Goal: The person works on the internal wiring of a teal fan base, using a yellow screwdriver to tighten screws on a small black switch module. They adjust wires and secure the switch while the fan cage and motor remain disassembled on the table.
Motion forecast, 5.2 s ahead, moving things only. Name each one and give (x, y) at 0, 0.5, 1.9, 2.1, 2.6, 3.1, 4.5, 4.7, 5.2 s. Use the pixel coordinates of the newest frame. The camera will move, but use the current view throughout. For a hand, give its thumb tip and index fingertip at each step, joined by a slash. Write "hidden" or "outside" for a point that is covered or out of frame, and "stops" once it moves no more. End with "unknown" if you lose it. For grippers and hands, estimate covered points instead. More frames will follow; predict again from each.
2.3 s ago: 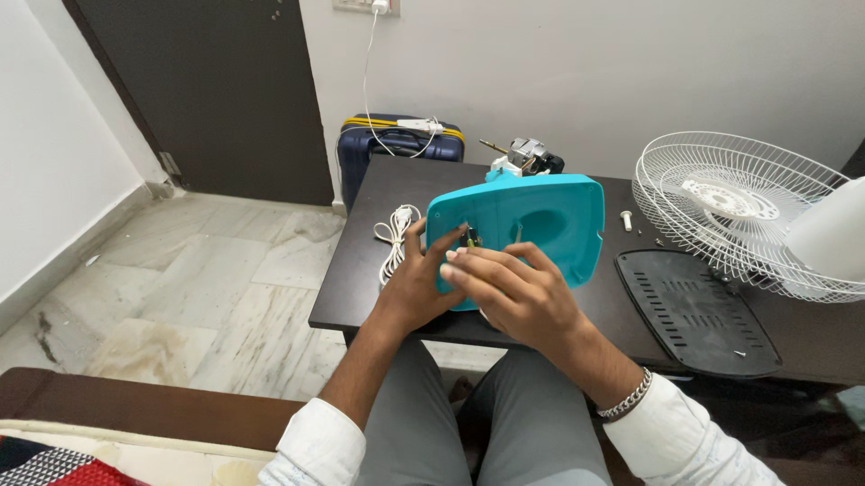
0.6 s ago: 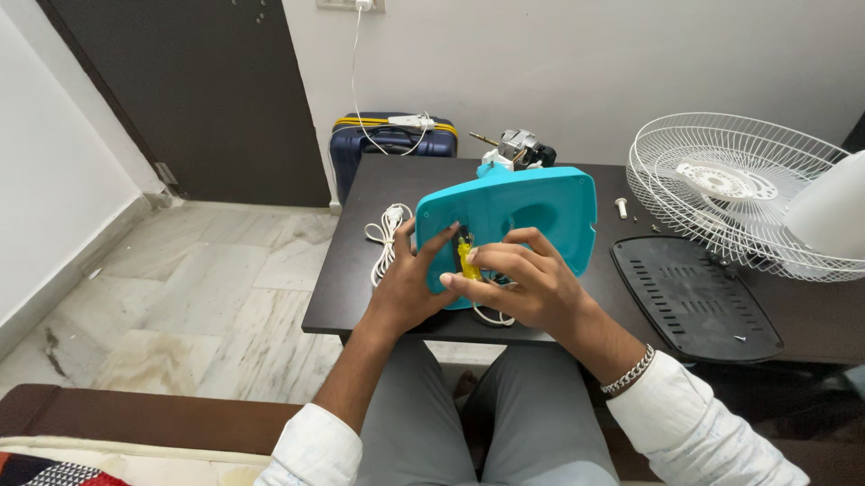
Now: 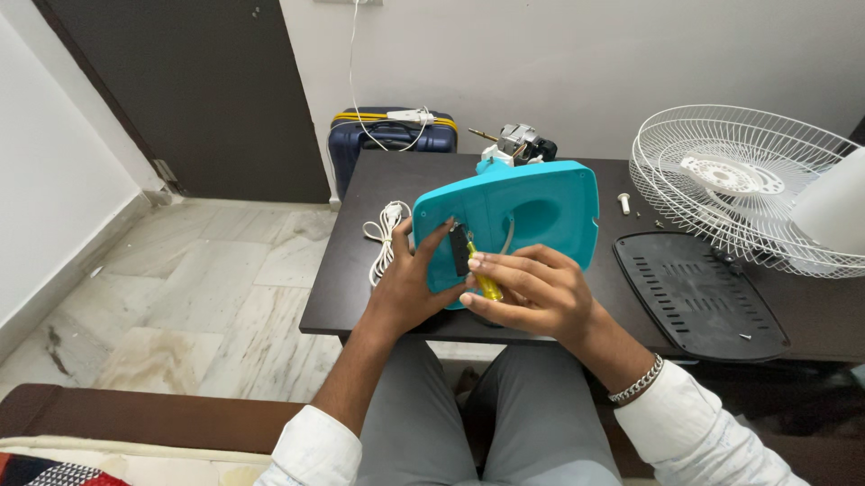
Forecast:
yellow screwdriver: (481, 273) (475, 269) (474, 263) (473, 265) (473, 263) (469, 262) (464, 266) (460, 265) (468, 261)
right hand: (470, 290)/(462, 297) (465, 295)/(456, 297) (464, 288)/(453, 292) (463, 284)/(452, 289) (463, 283)/(454, 285) (467, 291)/(456, 285) (461, 303)/(440, 302) (456, 304)/(432, 302) (462, 284)/(441, 289)

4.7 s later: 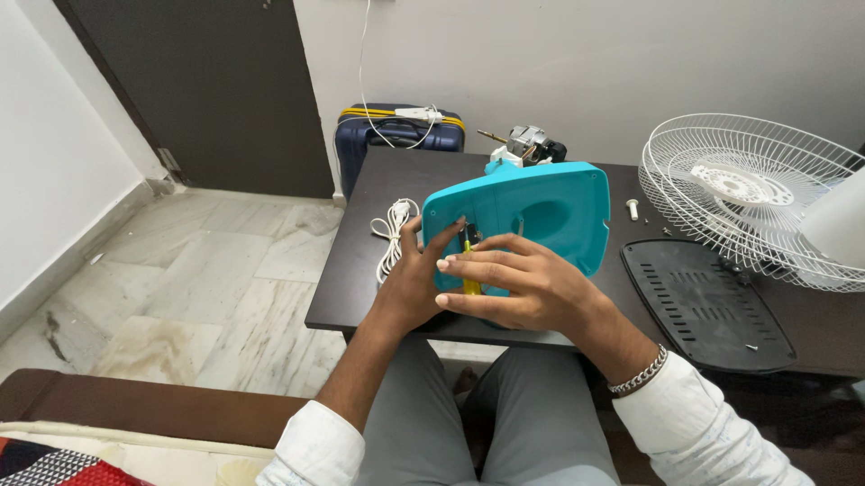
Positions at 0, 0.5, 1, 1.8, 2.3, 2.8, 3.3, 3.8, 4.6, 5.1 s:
yellow screwdriver: (469, 265) (477, 261) (466, 260) (477, 262) (469, 267) (474, 265) (467, 255) (475, 258) (473, 241) (480, 250)
right hand: (463, 303)/(440, 301) (470, 284)/(450, 288) (468, 288)/(443, 295) (471, 298)/(457, 291) (462, 295)/(447, 307) (460, 299)/(457, 303) (463, 302)/(452, 300) (466, 287)/(459, 292) (480, 279)/(471, 274) (476, 277)/(467, 273)

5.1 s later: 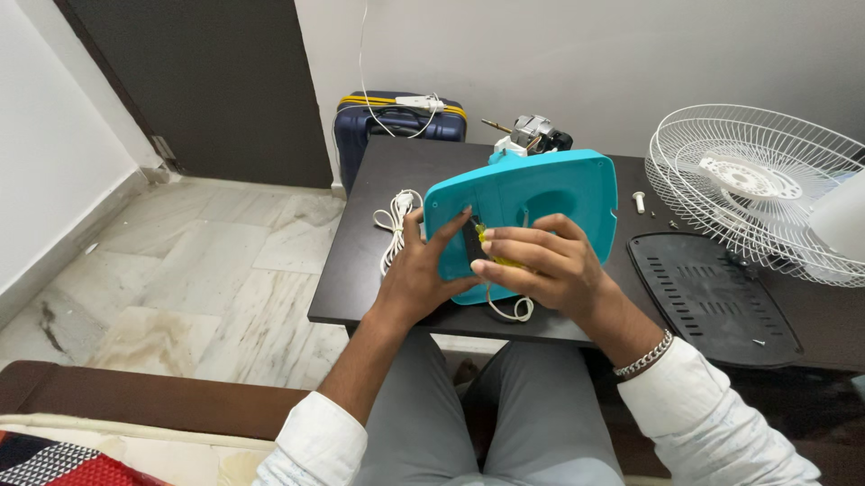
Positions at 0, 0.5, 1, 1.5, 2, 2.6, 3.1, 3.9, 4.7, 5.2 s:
yellow screwdriver: (489, 244) (474, 254) (478, 243) (480, 247) (485, 259) (597, 239) (616, 353) (528, 281) (531, 288) (504, 315)
left hand: (479, 284)/(468, 210) (473, 276)/(468, 210) (477, 278)/(471, 212) (480, 286)/(470, 213) (477, 283)/(468, 210) (480, 288)/(463, 207) (477, 287)/(460, 210) (478, 282)/(460, 207) (480, 270)/(454, 220) (472, 275)/(471, 263)
right hand: (484, 272)/(476, 268) (466, 288)/(450, 297) (475, 284)/(463, 283) (481, 284)/(485, 274) (470, 278)/(497, 267) (580, 245)/(583, 228) (582, 323)/(576, 313) (502, 284)/(517, 270) (503, 290)/(518, 272) (503, 310)/(491, 301)

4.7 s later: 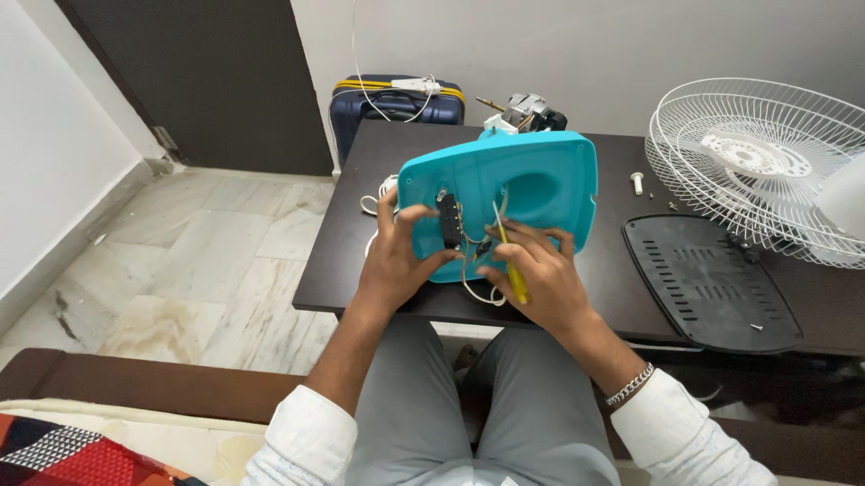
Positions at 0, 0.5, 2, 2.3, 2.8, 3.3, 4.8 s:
teal fan base with motor: (497, 201) (503, 206) (502, 198) (501, 203) (478, 193) (497, 199) (507, 200)
yellow screwdriver: (512, 270) (484, 298) (500, 267) (502, 273) (485, 287) (478, 278) (490, 262)
left hand: (461, 254)/(431, 202) (453, 259)/(451, 246) (464, 271)/(446, 259) (472, 280)/(455, 244) (445, 254)/(410, 180) (448, 255)/(433, 194) (455, 255)/(431, 214)
right hand: (485, 273)/(499, 255) (484, 293)/(470, 284) (467, 269)/(461, 255) (492, 268)/(486, 256) (465, 275)/(476, 271) (460, 267)/(473, 267) (474, 258)/(476, 249)

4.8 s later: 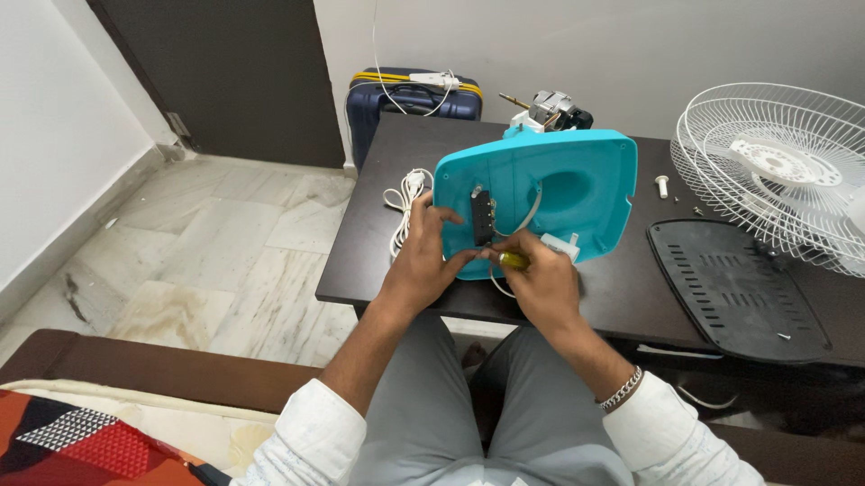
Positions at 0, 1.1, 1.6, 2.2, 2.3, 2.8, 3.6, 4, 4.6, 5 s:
yellow screwdriver: (514, 261) (521, 249) (518, 246) (520, 241) (521, 241) (524, 254) (513, 267) (513, 267) (519, 259) (524, 254)
left hand: (479, 253)/(457, 210) (483, 261)/(486, 248) stops

